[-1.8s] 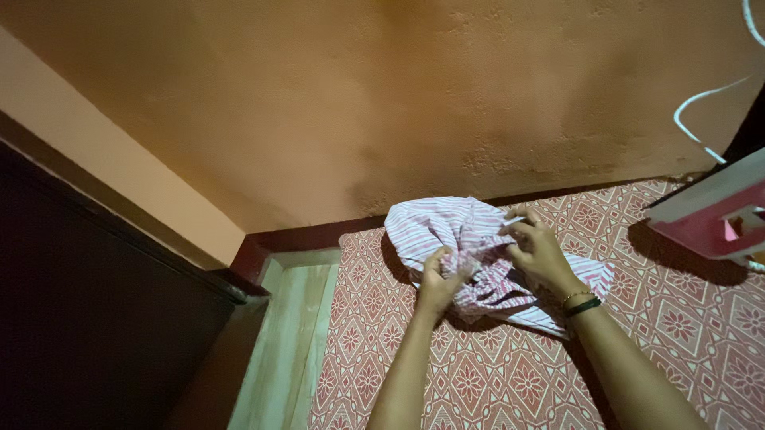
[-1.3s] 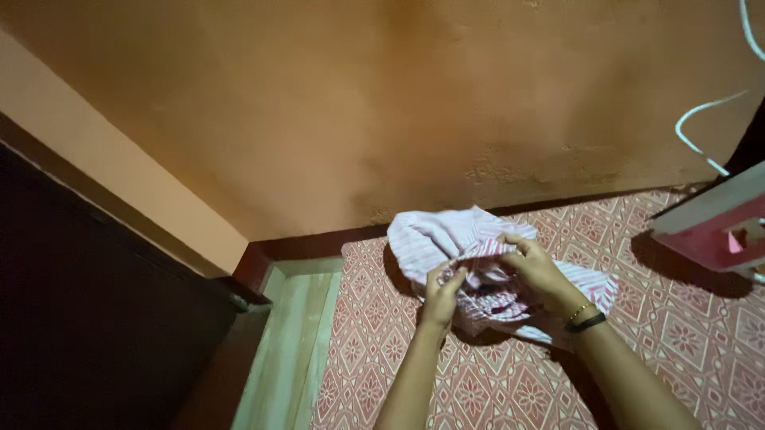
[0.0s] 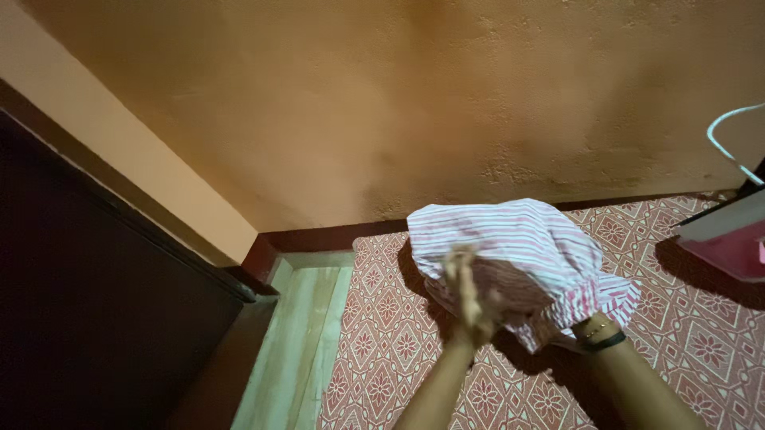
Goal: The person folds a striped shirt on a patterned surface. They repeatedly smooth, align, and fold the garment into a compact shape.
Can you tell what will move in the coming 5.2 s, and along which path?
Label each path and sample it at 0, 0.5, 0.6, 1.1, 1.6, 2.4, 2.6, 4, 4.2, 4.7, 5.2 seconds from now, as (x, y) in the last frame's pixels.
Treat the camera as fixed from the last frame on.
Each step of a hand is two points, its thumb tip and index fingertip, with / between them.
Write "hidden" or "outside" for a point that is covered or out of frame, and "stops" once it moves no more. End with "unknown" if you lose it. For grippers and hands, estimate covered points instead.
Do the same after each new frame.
pink and white striped garment: (516, 265) (521, 273) (520, 273) (503, 247) (487, 268) (505, 253) (501, 264) (463, 294) (461, 290) (484, 284) (525, 269)
left hand: (501, 286)/(480, 246) (446, 261)/(413, 254) (457, 263)/(423, 248) (388, 259)/(374, 253) (466, 298)/(441, 266) (420, 267)/(415, 257) (420, 265)/(408, 259) (414, 308)/(413, 295) (411, 275)/(370, 255) (384, 267)/(385, 266) (317, 268)/(330, 262)
right hand: (509, 269)/(507, 254) (555, 285)/(561, 267) (562, 300)/(569, 281) (579, 242)/(582, 240) (538, 294)/(577, 292) (590, 232)/(584, 243) (592, 232)/(590, 241) (500, 275)/(501, 262) (492, 329)/(489, 303) (581, 242)/(574, 237) (685, 204)/(688, 212)

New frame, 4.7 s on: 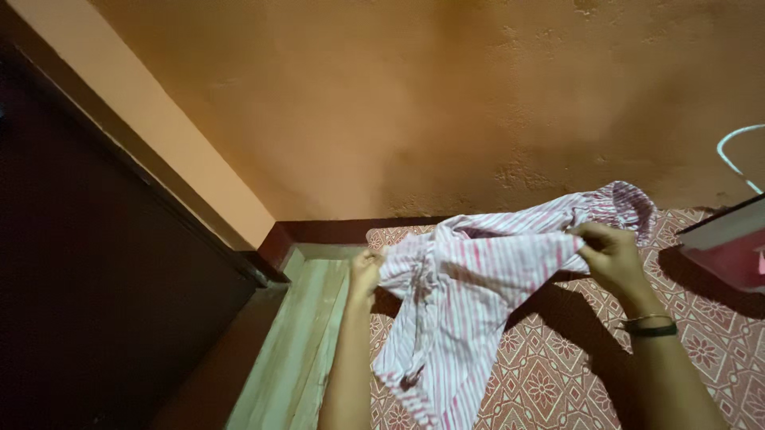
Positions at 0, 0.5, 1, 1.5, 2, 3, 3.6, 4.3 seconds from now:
pink and white striped garment: (478, 277) (518, 266) (509, 289) (495, 292) (494, 287) (504, 281) (500, 281) (495, 280)
left hand: (386, 255)/(386, 253) (322, 249)/(335, 246) (478, 285)/(469, 249) (460, 285)/(446, 307) (482, 282)/(473, 291) (388, 256)/(375, 243) (423, 274)/(406, 250) (409, 267)/(397, 245)
right hand: (574, 244)/(568, 239) (676, 214)/(677, 221) (567, 308)/(549, 280) (527, 284)/(520, 267) (523, 308)/(518, 275) (571, 245)/(592, 209) (553, 257)/(561, 226) (558, 272)/(585, 239)

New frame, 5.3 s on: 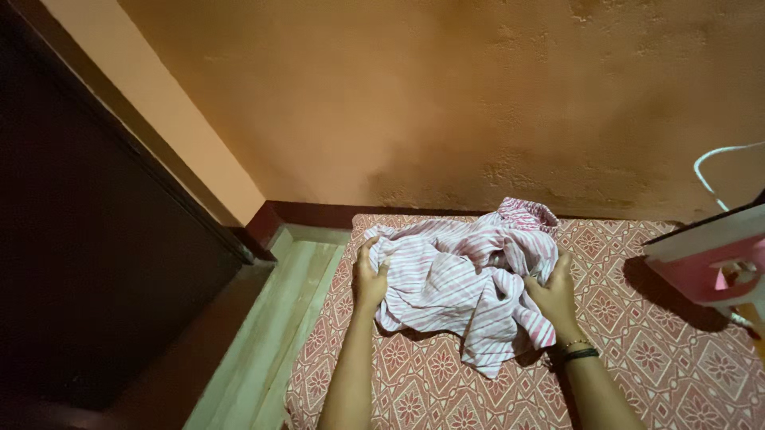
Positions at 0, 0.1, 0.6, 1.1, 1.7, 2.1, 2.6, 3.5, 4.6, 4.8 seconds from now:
left hand: (388, 260)/(375, 237) (387, 261)/(374, 239) (420, 281)/(382, 236) (428, 314)/(425, 300) (325, 258)/(338, 257) (370, 268)/(345, 245) (351, 266)/(306, 242) (367, 254)/(357, 250) (465, 282)/(454, 275) (461, 285)/(454, 272)
right hand: (528, 274)/(553, 246) (528, 274)/(555, 242) (522, 274)/(544, 239) (529, 273)/(542, 246) (633, 282)/(625, 254) (515, 290)/(531, 259) (485, 316)/(499, 304) (525, 324)/(547, 319) (485, 276)/(501, 274) (493, 276)/(498, 243)

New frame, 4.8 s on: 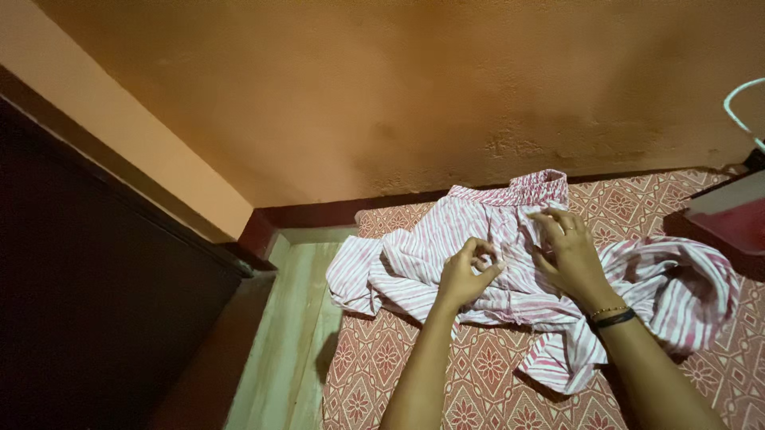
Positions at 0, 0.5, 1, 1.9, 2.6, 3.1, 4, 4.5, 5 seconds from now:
left hand: (500, 268)/(489, 254) (494, 279)/(495, 270) (499, 269)/(490, 268) (472, 248)/(453, 244) (465, 248)/(463, 238) (486, 266)/(460, 242) (473, 269)/(457, 243) (462, 252)/(455, 243) (463, 257)/(445, 236)
right hand: (532, 251)/(533, 215) (533, 257)/(534, 190) (520, 249)/(525, 239) (468, 312)/(467, 293) (504, 249)/(516, 221) (524, 231)/(528, 215) (532, 220)/(524, 229) (528, 237)/(528, 242) (517, 258)/(522, 248)

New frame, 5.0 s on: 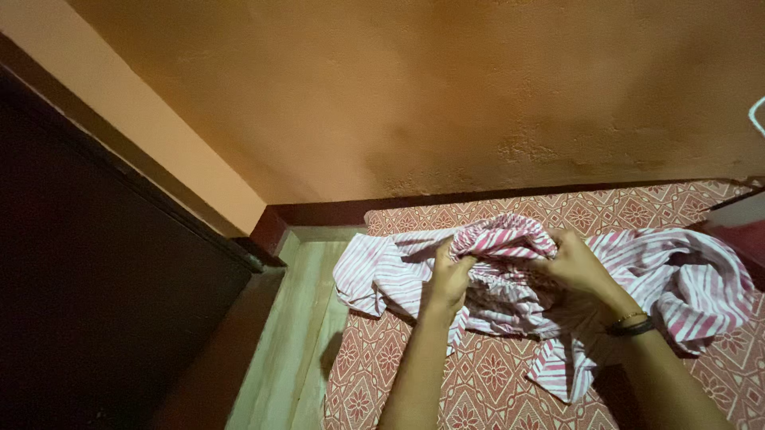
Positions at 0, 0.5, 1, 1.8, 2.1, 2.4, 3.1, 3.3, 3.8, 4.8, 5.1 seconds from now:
pink and white striped garment: (520, 277) (524, 278) (525, 276) (533, 279) (534, 278) (533, 282) (533, 278) (536, 277) (529, 257) (526, 264) (529, 268)
left hand: (472, 259)/(455, 237) (487, 269)/(456, 242) (490, 260)/(458, 245) (476, 250)/(488, 243) (492, 267)/(473, 246) (478, 263)/(467, 245) (494, 262)/(469, 244) (488, 263)/(470, 242) (492, 275)/(472, 242) (482, 258)/(481, 236) (487, 259)/(473, 244)
right hand: (527, 263)/(533, 253) (530, 236)/(532, 246) (540, 248)/(538, 250) (532, 253)/(532, 255) (533, 245)/(527, 251) (517, 266)/(523, 257) (533, 248)/(530, 254) (526, 254)/(528, 248) (533, 279)/(533, 259) (535, 253)/(528, 236) (533, 249)/(536, 253)

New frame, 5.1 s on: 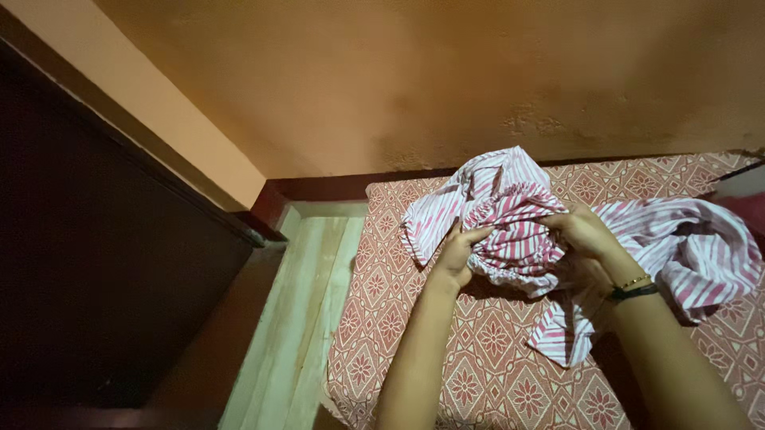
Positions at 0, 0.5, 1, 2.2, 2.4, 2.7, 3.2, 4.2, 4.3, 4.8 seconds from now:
left hand: (489, 230)/(476, 216) (485, 220)/(489, 205) (494, 236)/(467, 220) (496, 229)/(461, 216) (492, 226)/(477, 208) (498, 224)/(467, 218) (477, 240)/(464, 210) (475, 220)/(494, 217) (483, 224)/(491, 222) (490, 236)/(461, 215)
right hand: (537, 220)/(539, 225) (525, 229)/(535, 210) (542, 219)/(541, 213) (542, 219)/(540, 197) (525, 232)/(535, 203) (535, 221)/(535, 208) (548, 217)/(539, 182) (532, 225)/(538, 198) (534, 227)/(549, 194) (540, 219)/(553, 180)

